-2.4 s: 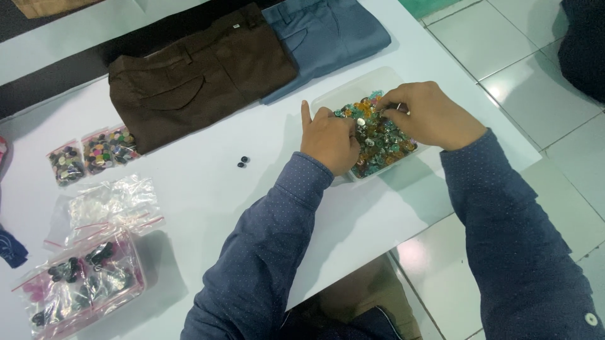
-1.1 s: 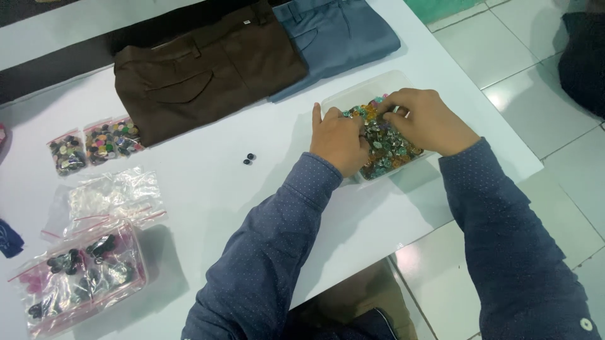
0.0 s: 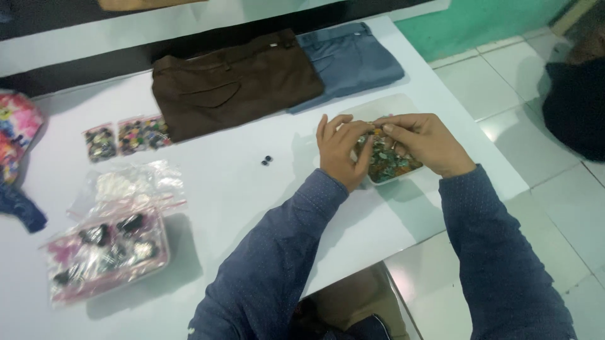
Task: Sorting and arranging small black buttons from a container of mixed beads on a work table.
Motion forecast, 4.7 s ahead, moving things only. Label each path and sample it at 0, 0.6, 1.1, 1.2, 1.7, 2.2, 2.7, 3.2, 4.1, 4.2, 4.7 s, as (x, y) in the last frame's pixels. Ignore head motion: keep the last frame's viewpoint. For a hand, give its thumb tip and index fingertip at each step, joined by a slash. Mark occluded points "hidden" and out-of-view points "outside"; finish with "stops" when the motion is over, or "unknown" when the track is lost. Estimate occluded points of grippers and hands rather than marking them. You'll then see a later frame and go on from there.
small black button: hidden (281, 164) (271, 166) (270, 165) (269, 167) (270, 166) (272, 165) stops
left hand: (372, 136)/(372, 130) (281, 174)/(278, 170) (268, 175)/(265, 170) (265, 176)/(261, 170) (261, 175)/(259, 173) (257, 163)/(256, 161) (263, 171)/(261, 169) (260, 168)/(259, 163) (262, 171)/(259, 160) (261, 172)/(259, 161) (295, 183)/(298, 166)
right hand: (388, 128)/(378, 125) (282, 168)/(277, 162) (273, 168)/(268, 163) (274, 168)/(269, 163) (272, 170)/(269, 164) (271, 155)/(266, 153) (274, 162)/(272, 162) (275, 157)/(272, 156) (282, 167)/(276, 157) (286, 173)/(277, 159) (347, 194)/(342, 180)

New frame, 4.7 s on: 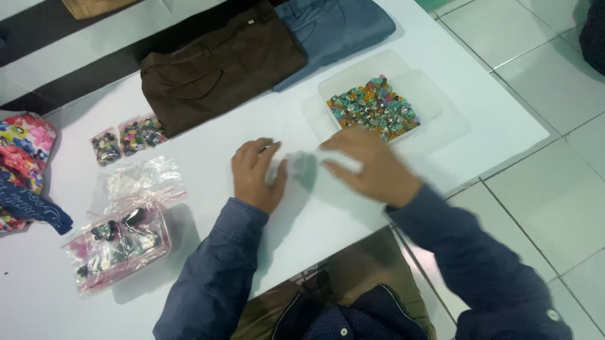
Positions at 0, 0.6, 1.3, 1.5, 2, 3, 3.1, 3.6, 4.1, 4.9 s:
left hand: (281, 161)/(280, 143) (387, 176)/(370, 139) (380, 176)/(364, 132) (378, 175)/(363, 147) (361, 165)/(361, 140) (344, 114)/(356, 106) (348, 108)/(360, 99) (348, 108)/(355, 98) (368, 97)/(367, 89) (349, 95)/(350, 85)
right hand: (327, 165)/(320, 151) (389, 171)/(404, 141) (377, 146)/(379, 83) (370, 138)/(371, 96) (400, 121)/(393, 119) (398, 96)/(387, 92) (389, 102)/(382, 98) (384, 99)/(376, 97) (372, 87)/(371, 84) (384, 88)/(374, 81)

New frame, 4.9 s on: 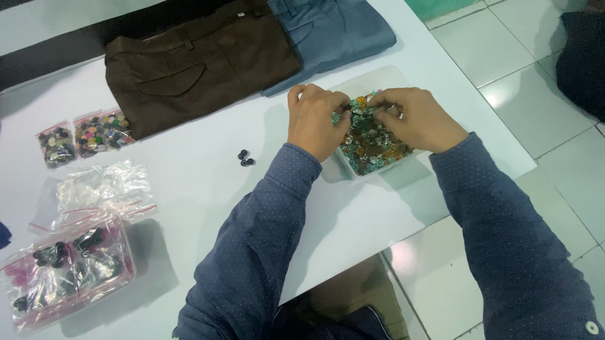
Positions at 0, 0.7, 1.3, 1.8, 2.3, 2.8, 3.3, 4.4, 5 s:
left hand: (345, 115)/(347, 104) (355, 122)/(359, 113) (352, 128)/(351, 125) (348, 128)/(348, 122) (345, 115)/(346, 108) (337, 112)/(343, 104) (339, 113)/(345, 104) (342, 105)/(347, 97) (356, 131)/(359, 128)
right hand: (383, 113)/(373, 103) (385, 115)/(373, 102) (406, 133)/(385, 138) (381, 124)/(371, 119) (349, 147)/(351, 134) (388, 120)/(380, 114) (377, 108)/(367, 103) (406, 128)/(394, 138) (409, 110)/(384, 98)

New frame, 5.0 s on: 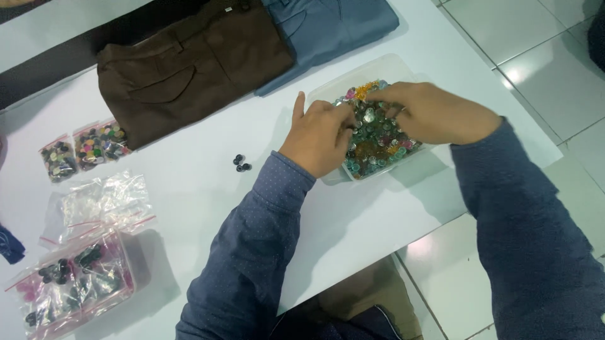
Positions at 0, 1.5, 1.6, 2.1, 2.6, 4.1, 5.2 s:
small black button: hidden (335, 104) (337, 106) (340, 111) (334, 114) (234, 186) hidden
left hand: (348, 134)/(352, 130) (332, 111)/(337, 100) (334, 112)/(337, 100) (336, 119)/(340, 106) (333, 122)/(334, 110) (234, 194)/(231, 185) (282, 184)/(293, 173)
right hand: (402, 111)/(375, 98) (353, 126)/(351, 127) (358, 126)/(354, 129) (358, 130)/(358, 130) (360, 122)/(352, 113) (241, 193)/(231, 180) (374, 189)/(383, 162)

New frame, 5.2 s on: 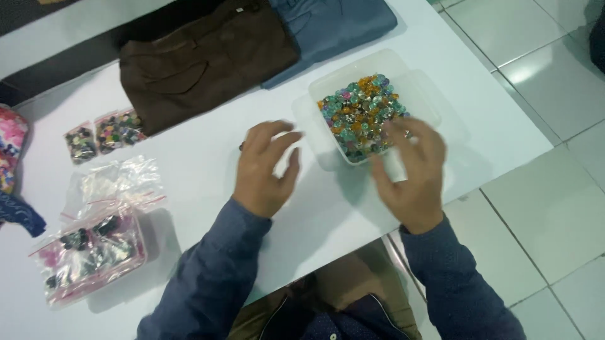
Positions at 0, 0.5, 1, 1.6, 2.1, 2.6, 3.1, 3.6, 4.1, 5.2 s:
small black button: hidden hidden hidden hidden hidden hidden hidden hidden (340, 110) (257, 157)
small black button: hidden hidden hidden hidden hidden hidden hidden hidden (370, 101) (298, 144)
left hand: (292, 146)/(303, 134) (387, 144)/(396, 124) (396, 112)/(396, 116) (373, 110)/(378, 111) (346, 107)/(351, 104) (360, 121)/(360, 128) (357, 102)/(357, 97) (344, 115)/(349, 107) (343, 115)/(348, 106) (264, 157)/(261, 151)
right hand: (377, 152)/(385, 124) (415, 151)/(423, 114) (414, 150)/(423, 117) (410, 154)/(422, 120) (408, 152)/(421, 120) (405, 151)/(420, 119) (403, 150)/(411, 124) (384, 132)/(384, 121) (377, 105)/(369, 94) (299, 150)/(290, 136)

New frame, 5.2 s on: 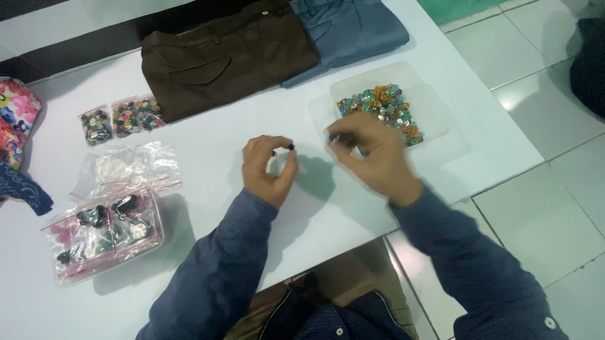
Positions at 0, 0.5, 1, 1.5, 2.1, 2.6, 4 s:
small black button: (291, 147) (260, 165) (259, 164) (258, 166) (259, 171) (259, 171) hidden
small black button: (332, 138) (279, 162) (269, 160) (265, 164) (265, 169) (265, 169) hidden
small clear zip bag: hidden hidden hidden hidden (171, 160) (204, 140) (227, 117)
left hand: (292, 151)/(291, 144) (267, 169)/(262, 163) (261, 167)/(254, 160) (255, 167)/(253, 165) (214, 171)/(189, 157) (223, 151)/(219, 134) (237, 138)/(237, 139)
right hand: (332, 144)/(326, 130) (280, 168)/(277, 161) (274, 161)/(272, 157) (271, 164)/(271, 161) (276, 166)/(277, 166) (274, 155)/(272, 146) (243, 149)/(238, 137)

